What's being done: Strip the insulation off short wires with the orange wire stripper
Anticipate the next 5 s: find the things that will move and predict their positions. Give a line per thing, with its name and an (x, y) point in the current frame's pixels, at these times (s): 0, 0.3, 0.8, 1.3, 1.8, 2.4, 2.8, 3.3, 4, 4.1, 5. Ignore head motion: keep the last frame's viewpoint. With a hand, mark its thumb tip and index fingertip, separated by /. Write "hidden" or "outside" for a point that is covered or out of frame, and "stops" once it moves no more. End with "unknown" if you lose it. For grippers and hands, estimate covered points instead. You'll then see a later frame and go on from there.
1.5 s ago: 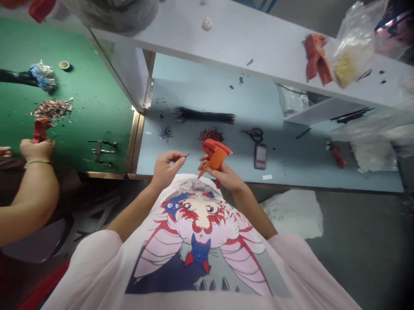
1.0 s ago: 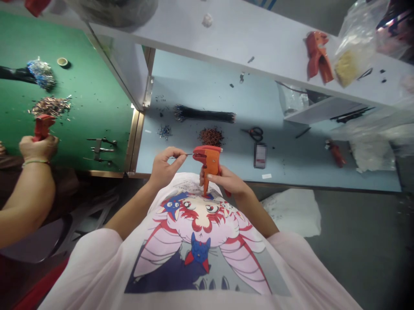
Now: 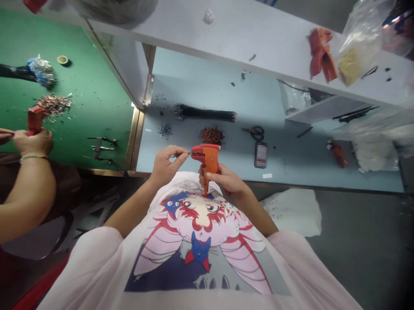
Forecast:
orange wire stripper: (210, 158) (209, 158) (208, 157) (207, 157) (208, 157) (207, 158) (220, 149) (214, 147) (207, 153) stops
left hand: (186, 153)/(187, 156) (187, 155)/(188, 157) (186, 155)/(188, 155) (186, 156)/(187, 157) (186, 156)/(186, 159) (185, 155)/(186, 158) (182, 151)/(183, 154) stops
right hand: (206, 175)/(201, 173) (204, 175)/(201, 177) (200, 173)/(204, 184) (198, 174)/(206, 185) (200, 175)/(203, 182) (199, 174)/(205, 184) (213, 160)/(211, 162) (210, 165)/(207, 155) (205, 176)/(195, 164) (204, 176)/(195, 165) (200, 172)/(203, 178)

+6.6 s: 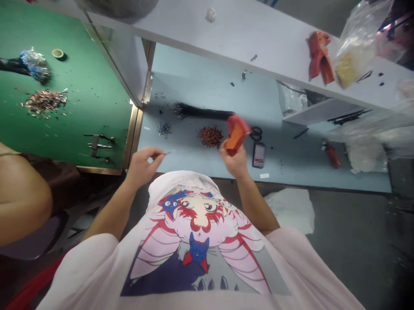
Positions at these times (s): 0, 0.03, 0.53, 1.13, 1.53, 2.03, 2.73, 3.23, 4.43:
orange wire stripper: (236, 135) (242, 134) (226, 135) (225, 133) (229, 133) (216, 141) (214, 148) (207, 150) (205, 151)
short black wire: (166, 153) (163, 151) (174, 146) (181, 142) (181, 142) (174, 160) (183, 135) (185, 145) (185, 148)
left hand: (167, 156)/(168, 156) (164, 154)/(165, 154) (179, 149)/(176, 146) (177, 146)/(177, 149) (175, 146)/(176, 149) (177, 157)/(173, 161) (180, 138)/(179, 142) (182, 147)/(181, 149) (181, 152)/(183, 153)
right hand: (218, 150)/(221, 144) (221, 147)/(224, 142) (221, 145)/(222, 141) (218, 145)/(220, 141) (218, 146)/(221, 141) (206, 153)/(208, 150) (206, 162)/(206, 158) (205, 175)/(198, 168) (199, 172)/(204, 174)

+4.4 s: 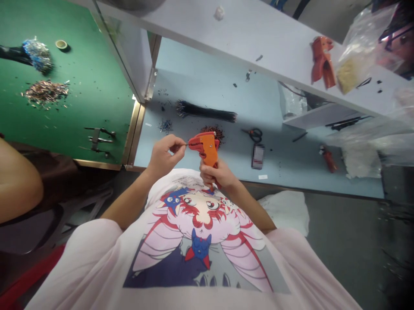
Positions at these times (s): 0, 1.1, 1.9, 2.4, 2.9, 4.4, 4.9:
orange wire stripper: (208, 148) (240, 126) (202, 144) (203, 146) (206, 146) (210, 161) (203, 163)
short black wire: (188, 145) (179, 143) (189, 143) (192, 150) (196, 150) hidden hidden
left hand: (184, 148)/(185, 149) (174, 148)/(176, 148) (185, 146)/(186, 146) (192, 152)/(194, 153) (198, 153)/(198, 155) (185, 149)/(182, 147) (192, 146)/(189, 149)
right hand: (201, 169)/(206, 171) (218, 139)/(222, 136) (204, 162)/(196, 157) (204, 164)/(197, 163) (206, 161)/(202, 164) (210, 169)/(211, 167) (207, 169)/(206, 166)

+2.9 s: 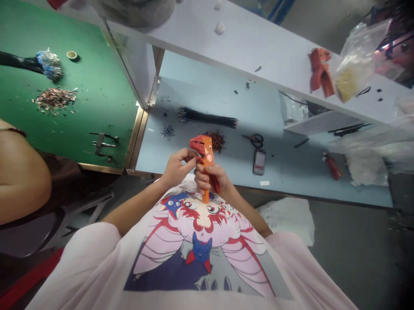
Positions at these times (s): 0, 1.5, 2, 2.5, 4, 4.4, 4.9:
orange wire stripper: (206, 152) (211, 166) (204, 168) hidden (254, 164) (263, 167) (253, 171)
short black wire: (196, 156) hidden hidden hidden hidden (241, 157) (241, 160)
left hand: (198, 159)/(198, 161) (186, 153)/(184, 152) (194, 150)/(190, 154) (211, 163)/(205, 163) (245, 174)/(242, 174) (244, 159)/(237, 157) (245, 159)/(235, 156)
right hand: (206, 168)/(202, 170) (211, 174)/(212, 172) (208, 173)/(207, 170) unknown

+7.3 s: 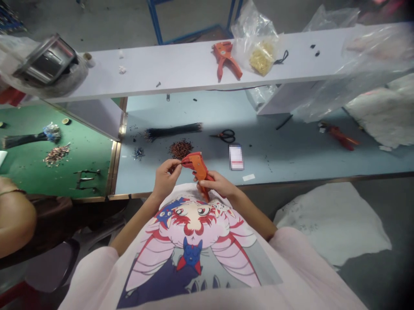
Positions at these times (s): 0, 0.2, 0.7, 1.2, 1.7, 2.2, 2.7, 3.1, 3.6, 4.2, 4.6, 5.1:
orange wire stripper: (199, 167) (198, 167) (198, 166) (199, 166) (196, 169) (195, 167) (197, 163) (198, 158) (194, 162) (194, 163) (201, 163) (202, 163)
short black wire: (182, 163) (183, 163) (178, 164) (176, 163) (179, 166) (177, 165) (175, 161) (173, 164) (173, 165) (185, 168) hidden hidden
left hand: (181, 165)/(183, 165) (181, 166)/(182, 165) (176, 167)/(178, 167) (173, 167)/(174, 168) (175, 167)/(177, 170) (174, 167)/(177, 169) (172, 165)/(174, 167) (170, 169)/(171, 167) (169, 169)/(171, 168) (184, 170)/(185, 172) (190, 171)/(193, 169) (191, 172)/(195, 171)
right hand: (199, 182)/(196, 180) (197, 183)/(197, 182) (198, 180)/(198, 181) (202, 181)/(195, 181) (200, 185)/(194, 185) (198, 184)/(195, 186) (202, 179)/(196, 180) (194, 176)/(193, 170) (191, 180)/(187, 173) (200, 182)/(190, 181) (204, 184)/(197, 186) (207, 184)/(199, 188)

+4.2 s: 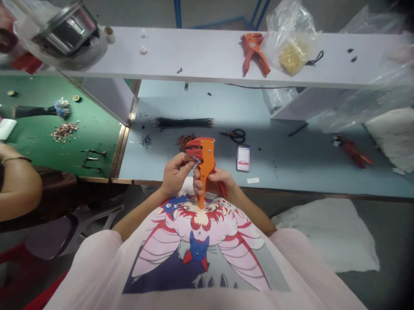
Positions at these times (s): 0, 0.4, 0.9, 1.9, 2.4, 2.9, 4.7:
orange wire stripper: (206, 157) (213, 157) (214, 158) (211, 156) (210, 154) (210, 152) (211, 166)
left hand: (195, 162)/(194, 164) (201, 164)/(204, 163) (202, 165)/(206, 165) (199, 162)/(203, 163) (200, 161)/(203, 160) (199, 159)/(202, 159) (166, 167)/(165, 167)
right hand: (210, 177)/(199, 174) (215, 179)/(205, 180) (218, 179)/(208, 183) (212, 175)/(208, 180) (210, 171)/(207, 176) (209, 169)/(208, 175) (208, 164)/(210, 166)

